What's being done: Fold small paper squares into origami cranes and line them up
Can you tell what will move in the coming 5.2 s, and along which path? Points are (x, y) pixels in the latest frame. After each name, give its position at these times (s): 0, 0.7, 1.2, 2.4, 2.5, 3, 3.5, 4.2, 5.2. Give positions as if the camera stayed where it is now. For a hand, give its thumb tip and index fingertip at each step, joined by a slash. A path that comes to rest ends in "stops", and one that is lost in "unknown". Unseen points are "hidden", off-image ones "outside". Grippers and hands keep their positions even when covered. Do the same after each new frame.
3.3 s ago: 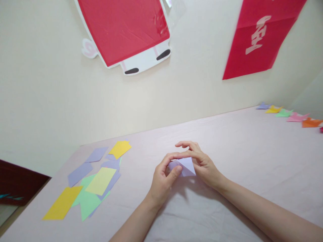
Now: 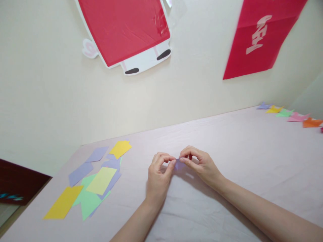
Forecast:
lavender folded origami paper: (178, 165) (177, 159) (177, 159) (176, 168) (177, 170) (176, 160) (180, 160) (186, 167) (186, 170)
left hand: (174, 160)/(176, 162) (175, 162)/(178, 165) (174, 164)/(179, 165) (173, 160)/(174, 164) (174, 160)/(175, 165) (179, 162)/(179, 166) (181, 163)/(179, 171) (179, 179)/(187, 174) (180, 186)/(189, 180)
right hand: (180, 159)/(181, 162) (179, 165)/(177, 158) (180, 163)/(178, 162) (178, 163)/(178, 166) (177, 164)/(178, 167) (180, 157)/(178, 159) (181, 155)/(183, 160) (187, 159)/(182, 155) (185, 165)/(189, 167)

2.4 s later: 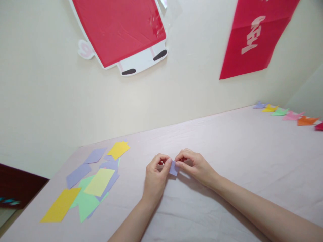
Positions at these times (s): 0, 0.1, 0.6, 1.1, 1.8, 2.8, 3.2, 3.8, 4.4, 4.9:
lavender folded origami paper: (174, 168) (175, 169) (173, 160) (178, 160) (184, 167) stops
left hand: (171, 160)/(172, 164) (171, 160)/(172, 165) (177, 162)/(177, 166) (178, 163)/(176, 171) (177, 179)/(185, 173) (178, 186)/(186, 180) stops
right hand: (175, 163)/(176, 166) (175, 164)/(175, 167) (177, 157)/(176, 159) (178, 154)/(180, 159) (185, 159)/(179, 155) (183, 164)/(186, 166) (183, 165)/(185, 167) (183, 164)/(185, 167) (183, 164)/(186, 167) (185, 163)/(184, 162)

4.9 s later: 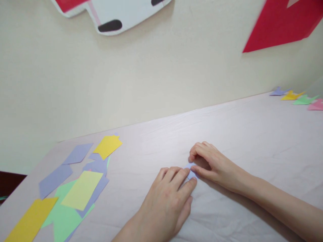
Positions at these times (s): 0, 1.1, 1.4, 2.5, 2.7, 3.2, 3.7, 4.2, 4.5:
lavender folded origami paper: (191, 172) (191, 170) (193, 172) (187, 176) (184, 178) stops
left hand: (189, 197)/(199, 187) (191, 200)/(200, 184) (191, 201)/(201, 185) (187, 196)/(190, 171) (183, 191)/(185, 180) (183, 183)/(184, 189) (178, 179)/(180, 185) (178, 178)/(181, 184) (177, 179)/(181, 180)
right hand: (193, 165)/(193, 164) (196, 168)/(191, 161) (202, 163)/(192, 158) (193, 183)/(185, 174) (192, 177)/(185, 178) (191, 182)/(188, 183) (189, 174)/(191, 178) stops

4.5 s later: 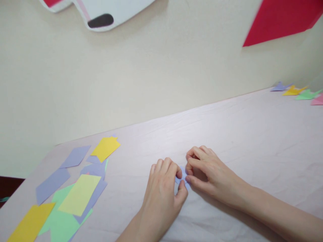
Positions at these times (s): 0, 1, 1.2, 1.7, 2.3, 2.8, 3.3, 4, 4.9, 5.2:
lavender folded origami paper: (183, 178) (185, 177) (184, 178) (185, 179) (184, 178) (186, 178) (184, 180) (181, 179) (192, 177) (190, 177)
left hand: (177, 181)/(181, 182) (176, 182)/(183, 181) (177, 181)/(183, 180) (176, 180)/(183, 180) (176, 182)/(183, 181) (175, 181)/(182, 180) (176, 184)/(184, 180) (178, 182)/(180, 171) (177, 190)/(191, 183) (186, 196)/(195, 194)
right hand: (189, 175)/(191, 179) (189, 179)/(187, 178) (191, 178)/(187, 177) (195, 174)/(188, 177) (189, 177)/(187, 177) (202, 175)/(187, 176) (195, 176)/(187, 176) (191, 181)/(184, 170) (200, 172)/(197, 181) (199, 177)/(199, 184)

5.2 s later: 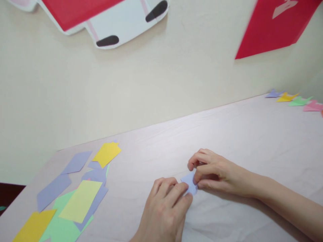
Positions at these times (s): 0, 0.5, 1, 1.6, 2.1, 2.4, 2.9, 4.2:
left hand: (186, 201)/(195, 199) (185, 203)/(195, 201) (190, 207)/(198, 197) (188, 205)/(197, 197) (189, 205)/(196, 197) (189, 205)/(196, 195) (190, 203)/(197, 196) (178, 203)/(200, 182)
right hand: (198, 182)/(199, 189) (196, 178)/(197, 183) (196, 178)/(197, 183) (196, 178)/(197, 182) (196, 177)/(195, 181) (198, 184)/(192, 180) (204, 180)/(192, 178) (193, 180)/(187, 164)

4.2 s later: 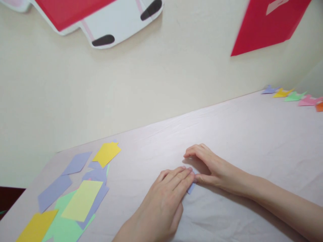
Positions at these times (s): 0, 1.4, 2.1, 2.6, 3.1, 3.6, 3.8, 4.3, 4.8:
lavender folded origami paper: (191, 182) (188, 187) stops
left hand: (178, 198)/(198, 177) (192, 196)/(186, 197) (180, 187)/(182, 192) (180, 185)/(182, 191) (180, 185)/(185, 186) (178, 189)/(185, 185) (177, 190)/(185, 185) (177, 188)/(186, 186) (178, 187)/(185, 185)
right hand: (192, 176)/(186, 160) (195, 195)/(193, 194) (194, 183)/(196, 189) (194, 183)/(196, 188) (194, 181)/(195, 187) (195, 181)/(190, 183) (196, 182)/(190, 184) (198, 182)/(190, 185) (203, 178)/(192, 182)

